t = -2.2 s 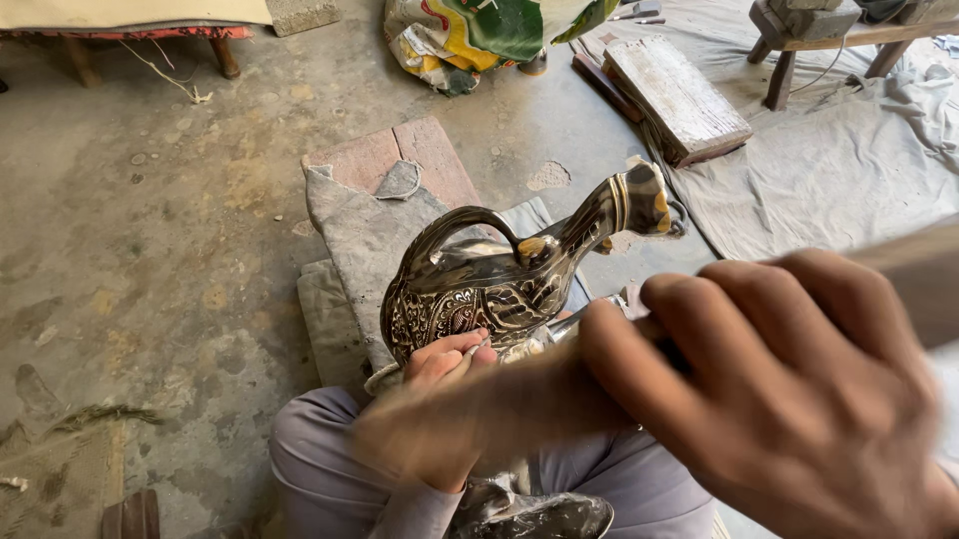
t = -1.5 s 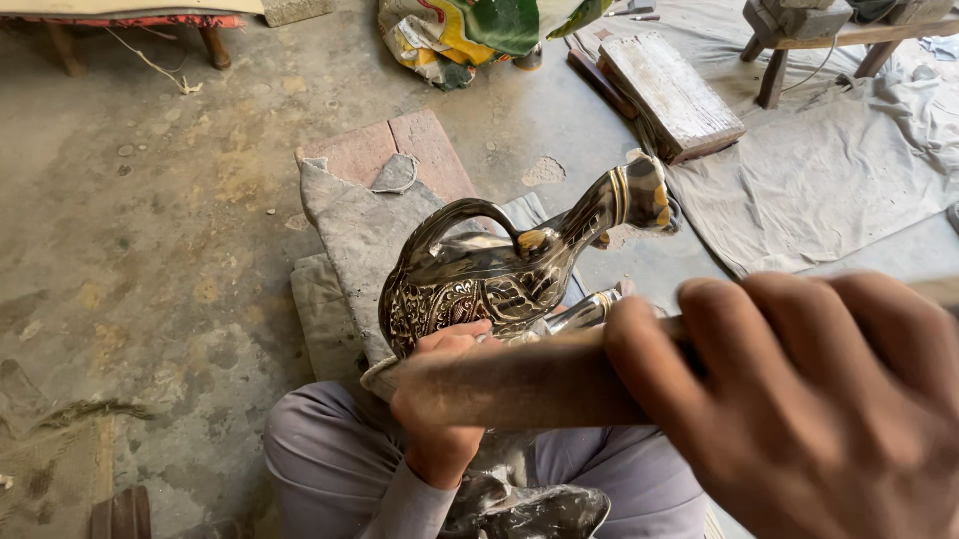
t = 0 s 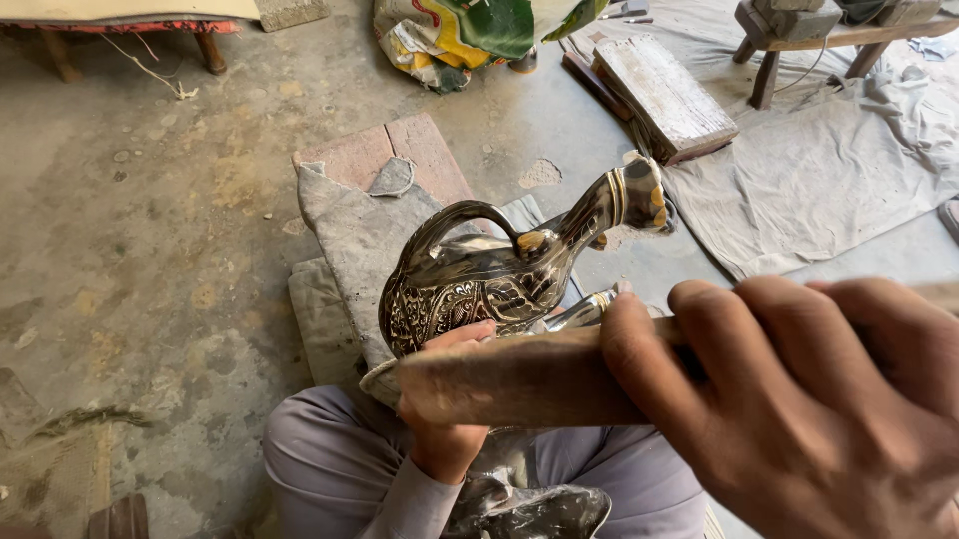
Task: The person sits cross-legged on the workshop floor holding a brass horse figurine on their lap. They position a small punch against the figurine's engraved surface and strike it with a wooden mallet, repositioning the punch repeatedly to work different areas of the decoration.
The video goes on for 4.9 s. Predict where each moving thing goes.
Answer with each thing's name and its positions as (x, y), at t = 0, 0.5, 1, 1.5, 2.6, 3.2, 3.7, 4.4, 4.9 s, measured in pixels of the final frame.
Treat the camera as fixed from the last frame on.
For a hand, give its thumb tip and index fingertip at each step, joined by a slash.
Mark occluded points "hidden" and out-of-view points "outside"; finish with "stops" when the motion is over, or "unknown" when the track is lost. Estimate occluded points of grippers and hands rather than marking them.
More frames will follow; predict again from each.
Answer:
wooden mallet stick: (689, 359) (708, 350) (710, 283) (614, 229) (711, 289) (718, 259) (626, 271) (554, 278) (572, 269)
small metal punch: hidden (395, 345) (436, 315) (438, 313) hidden hidden hidden hidden hidden
left hand: (500, 351)/(474, 340) (434, 345)/(411, 328) (468, 317)/(445, 304) (470, 315)/(454, 310) (454, 318)/(423, 308) (470, 334)/(443, 333) (472, 331)/(441, 314) (470, 329)/(446, 321) (471, 326)/(445, 310)
right hand: (651, 341)/(615, 289) (714, 360)/(693, 293) (750, 309)/(725, 230) (658, 256)/(623, 166) (659, 273)/(666, 236) (621, 249)/(609, 217) (624, 265)/(602, 213) (621, 283)/(592, 208) (632, 251)/(579, 219)

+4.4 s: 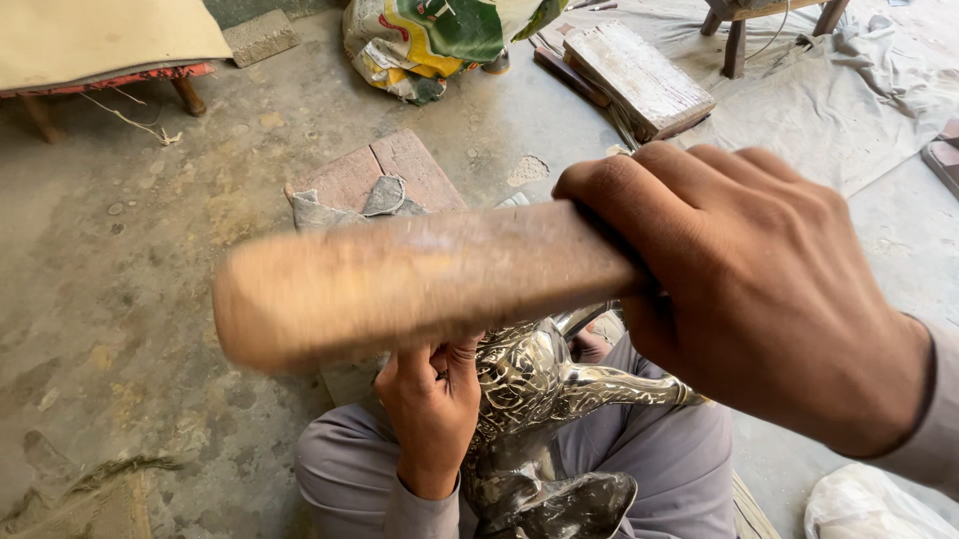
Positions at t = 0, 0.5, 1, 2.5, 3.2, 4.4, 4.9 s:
wooden mallet stick: (554, 258) (571, 247) (574, 250) (537, 283) (644, 271) (741, 342) (743, 340)
left hand: (473, 325)/(449, 321) (475, 323)/(446, 310) (471, 323)/(443, 318) (463, 338)/(439, 328) (457, 359)/(437, 348) (551, 330)/(571, 300) (554, 327)/(575, 297)
right hand: (620, 255)/(583, 183) (627, 222)/(572, 197) (606, 247)/(558, 187) (589, 247)/(555, 223) (609, 262)/(582, 234) (753, 355)/(756, 318) (757, 362)/(767, 314)

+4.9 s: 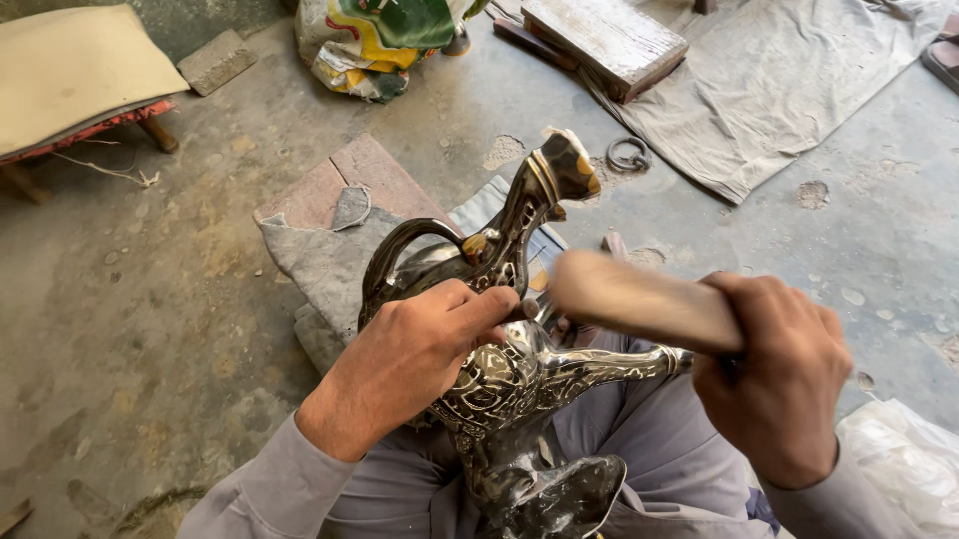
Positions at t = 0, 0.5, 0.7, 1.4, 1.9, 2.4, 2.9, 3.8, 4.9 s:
wooden mallet stick: (689, 314) (683, 307) (678, 308) (675, 291) (709, 221) (737, 200) (709, 198) (652, 264) (634, 258)
small metal punch: (524, 310) (505, 303) (502, 297) (492, 275) (491, 287) (491, 288) (487, 285) hidden hidden
left hand: (493, 328)/(509, 297) (492, 325)/(499, 292) (491, 326)/(501, 291) (478, 318)/(490, 280) (474, 317)/(482, 278) (471, 316)/(482, 277) (472, 317)/(478, 277) (460, 313)/(471, 274) (448, 311)/(454, 268)
right hand: (707, 334)/(708, 286) (696, 323)/(694, 276) (686, 319)/(690, 278) (688, 315)/(682, 266) (670, 276)/(679, 234) (661, 275)/(684, 229) (660, 280)/(674, 234) (673, 282)/(667, 245) (646, 268)/(648, 216)

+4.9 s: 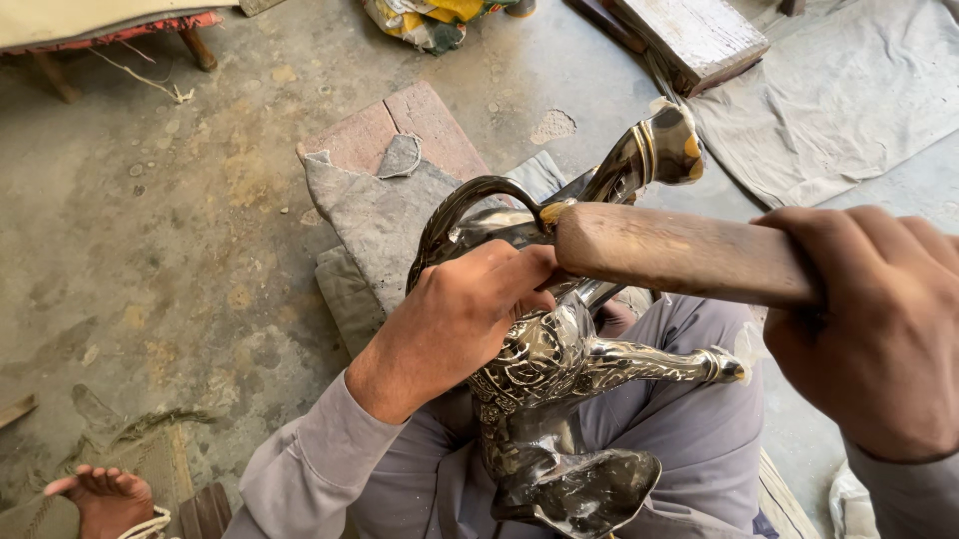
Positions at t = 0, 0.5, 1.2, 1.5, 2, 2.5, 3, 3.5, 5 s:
wooden mallet stick: (757, 266) (759, 209) (664, 251) (635, 229) (664, 230) (651, 232) (540, 170) (572, 186) (656, 204)
small metal punch: hidden (499, 252) (521, 283) (518, 277) (511, 281) (509, 274) (508, 268) (503, 262) (502, 271)
left hand: (534, 289)/(561, 246) (534, 279)/(513, 234) (544, 293)/(527, 256) (541, 293)/(521, 260) (535, 287)/(519, 254) (536, 287)/(518, 257) (534, 284)/(510, 261) stops
right hand: (768, 279)/(788, 222) (721, 315)/(780, 269) (704, 279)/(692, 174) (694, 276)/(682, 171) (686, 227)/(652, 151) (679, 223)/(653, 154) (661, 221)/(634, 135) (660, 205)/(627, 144) (684, 194)/(635, 140)

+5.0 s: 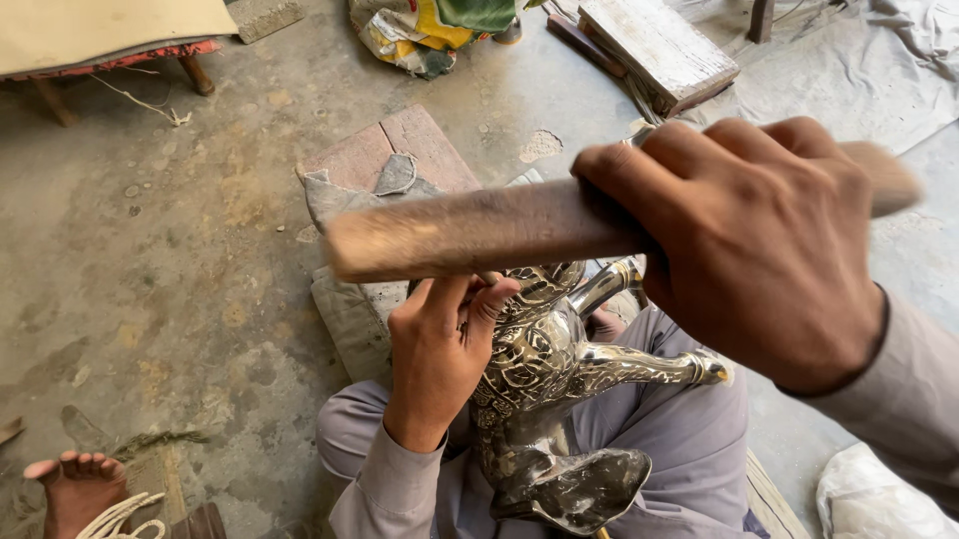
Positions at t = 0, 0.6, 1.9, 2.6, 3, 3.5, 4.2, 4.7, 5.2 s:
wooden mallet stick: (622, 214) (645, 207) (571, 229) (619, 245) (591, 245) (574, 269) (589, 274) (781, 286) (774, 323)
small metal punch: (489, 277) (487, 277) (482, 284) hidden hidden hidden hidden (426, 354) (521, 336)
left hand: (517, 285)/(491, 268) (514, 286)/(491, 269) (509, 289)/(491, 275) (509, 300)/(494, 281) (518, 302)/(501, 272) (497, 315)/(480, 311) (505, 312)/(497, 301) (469, 345)/(444, 337) (543, 325)/(530, 313)
right hand: (646, 205)/(601, 159) (646, 198)/(602, 153) (625, 219)/(601, 184) (630, 237)/(619, 199) (657, 269)/(655, 206) (642, 288)/(655, 218) (683, 300)/(684, 242) (741, 349)/(777, 335) (787, 342)/(814, 285)

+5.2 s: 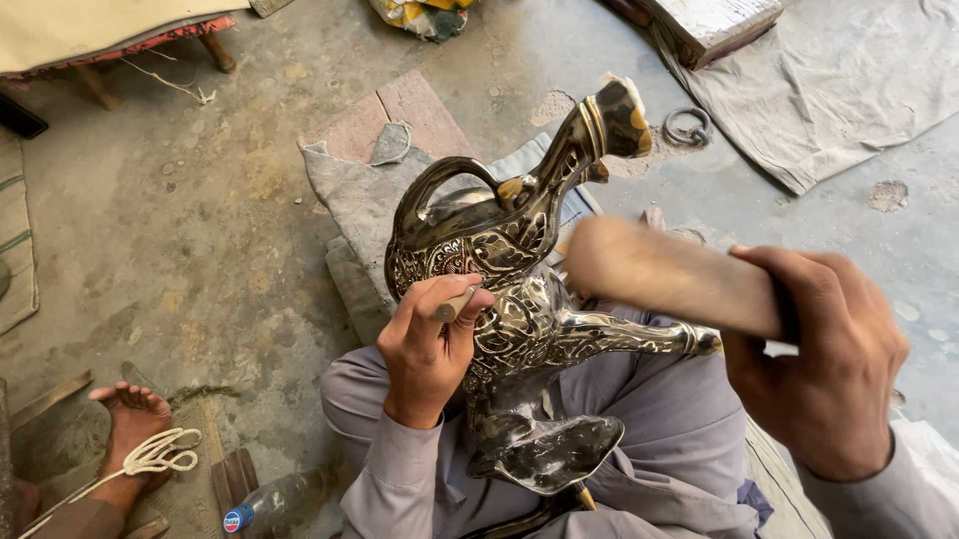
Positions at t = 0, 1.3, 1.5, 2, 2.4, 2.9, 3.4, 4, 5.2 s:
wooden mallet stick: (719, 292) (717, 283) (695, 287) (670, 304) (674, 323) (718, 281) (620, 305) (645, 232) (573, 271)
small metal punch: (457, 302) hidden hidden hidden (479, 309) (408, 340) (333, 372) (271, 423) (261, 383)
engraved brass horse figurine: (506, 302) (506, 302) (506, 302) (506, 302) (506, 302) (506, 302) (492, 289) (489, 302) (449, 284)
left hand: (483, 292)/(463, 279) (464, 310)/(457, 282) (472, 310)/(469, 280) (482, 301)/(477, 279) (483, 303)/(480, 282) (471, 308)/(469, 283) (364, 362)/(325, 357) (301, 408)/(272, 405) (285, 379)/(287, 370)
right hand: (736, 312)/(758, 252) (695, 272)/(688, 219) (684, 264)/(697, 223) (672, 275)/(699, 231) (666, 281)/(700, 227) (689, 258)/(699, 232) (616, 262)/(584, 238) (635, 243)/(607, 236) (581, 228)/(581, 215)

